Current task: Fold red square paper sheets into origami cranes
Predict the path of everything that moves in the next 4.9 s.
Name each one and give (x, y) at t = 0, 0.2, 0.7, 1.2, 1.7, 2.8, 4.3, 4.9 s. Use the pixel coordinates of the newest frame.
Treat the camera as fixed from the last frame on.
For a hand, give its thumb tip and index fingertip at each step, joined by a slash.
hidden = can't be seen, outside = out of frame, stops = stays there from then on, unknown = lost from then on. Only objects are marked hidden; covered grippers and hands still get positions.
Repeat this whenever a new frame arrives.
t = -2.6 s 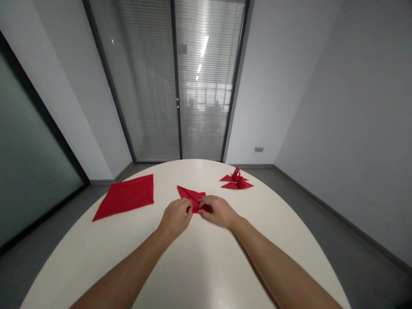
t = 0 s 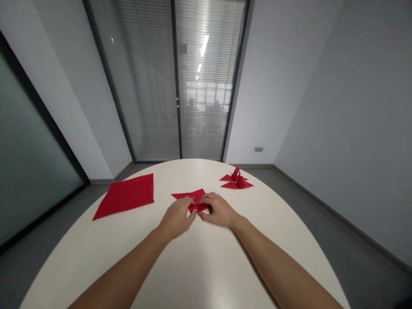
right hand: (200, 214)/(196, 206) (200, 209)/(198, 207) (204, 204)/(201, 204) (207, 205)/(200, 205) (208, 212)/(195, 206) (204, 207)/(201, 206) (203, 204)/(198, 201) (204, 203)/(200, 199)

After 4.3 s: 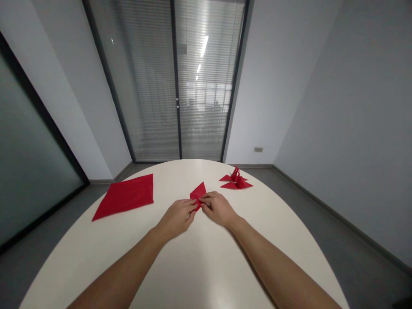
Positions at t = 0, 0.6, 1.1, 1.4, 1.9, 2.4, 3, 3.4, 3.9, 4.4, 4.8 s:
left hand: (195, 211)/(202, 206) (196, 213)/(202, 210) (196, 216)/(195, 220) (196, 217)/(197, 218) (197, 214)/(202, 214) (196, 213)/(203, 208) (194, 213)/(201, 206) (195, 211)/(201, 200) (192, 202)/(191, 186) (188, 200)/(187, 186) (188, 202)/(190, 196)
right hand: (203, 204)/(197, 202) (203, 204)/(199, 199) (203, 203)/(200, 199) (204, 203)/(199, 199) (203, 204)/(200, 198) (202, 201)/(204, 198) (207, 204)/(204, 200) (208, 202)/(207, 201) (210, 199)/(209, 199) (209, 201)/(206, 199) (210, 198)/(209, 197)

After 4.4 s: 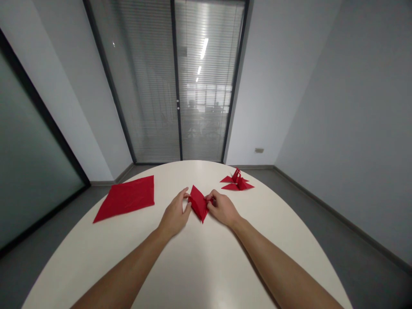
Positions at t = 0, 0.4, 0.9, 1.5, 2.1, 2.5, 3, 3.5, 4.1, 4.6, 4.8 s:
partly folded red origami paper: (198, 203) (199, 204) (200, 208) (199, 211) (198, 214) (198, 214) (197, 210) (197, 204) stops
left hand: (189, 202)/(189, 188) (189, 204)/(191, 198) (188, 202)/(188, 205) (191, 203)/(191, 204) (191, 207)/(193, 203) (192, 208)/(195, 199) (191, 209)/(189, 200) (194, 210)/(197, 201) (190, 208)/(194, 202) (191, 207)/(193, 208) (190, 205)/(192, 207)
right hand: (210, 203)/(207, 201) (211, 199)/(211, 198) (207, 200)/(210, 200) (203, 204)/(204, 199) (204, 209)/(198, 207) (202, 214)/(195, 207) (202, 205)/(198, 207) (200, 214)/(195, 203) (204, 205)/(200, 205) (205, 207)/(202, 209) (204, 207)/(203, 209)

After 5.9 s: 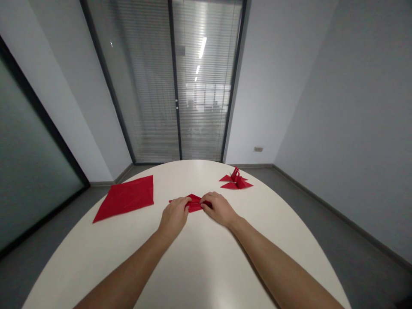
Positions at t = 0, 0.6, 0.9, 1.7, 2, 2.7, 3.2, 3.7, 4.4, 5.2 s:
left hand: (186, 207)/(192, 202) (185, 207)/(191, 204) (188, 205)/(192, 205) (193, 209)/(195, 204) (193, 209)/(196, 206) (196, 211)/(201, 209) (191, 210)/(197, 209) (189, 209)/(196, 209) (193, 210)/(197, 206) (190, 208)/(193, 209)
right hand: (203, 205)/(200, 204) (207, 206)/(195, 202) (206, 207)/(196, 205) (204, 209)/(197, 208) (203, 211)/(197, 212) (203, 211)/(198, 211) (203, 207)/(199, 206) (206, 203)/(198, 200) (202, 207)/(195, 200) (202, 210)/(196, 204)

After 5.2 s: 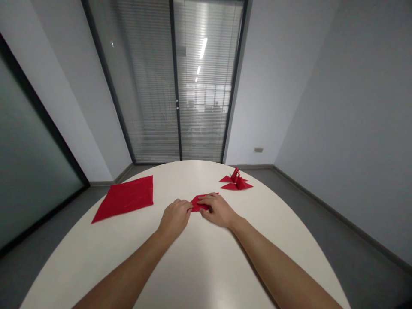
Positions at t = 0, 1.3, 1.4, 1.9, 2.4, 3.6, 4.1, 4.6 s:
right hand: (202, 210)/(195, 204) (198, 212)/(193, 204) (198, 213)/(194, 203) (203, 212)/(194, 204) (204, 202)/(198, 202) (201, 206)/(200, 206) (199, 206)/(201, 204) (204, 197)/(206, 200)

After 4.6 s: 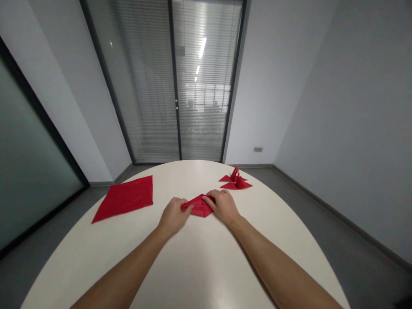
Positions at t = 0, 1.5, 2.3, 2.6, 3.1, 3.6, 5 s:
left hand: (191, 206)/(191, 208) (193, 209)/(192, 210) (191, 210)/(198, 208) (196, 212)/(197, 212) (193, 222)/(205, 213) (192, 211)/(200, 206) (188, 205)/(193, 201)
right hand: (203, 196)/(206, 199) (199, 209)/(194, 203) (206, 201)/(201, 200) (206, 202)/(201, 203) (203, 205)/(196, 205) (201, 206)/(195, 206) (205, 206)/(195, 204)

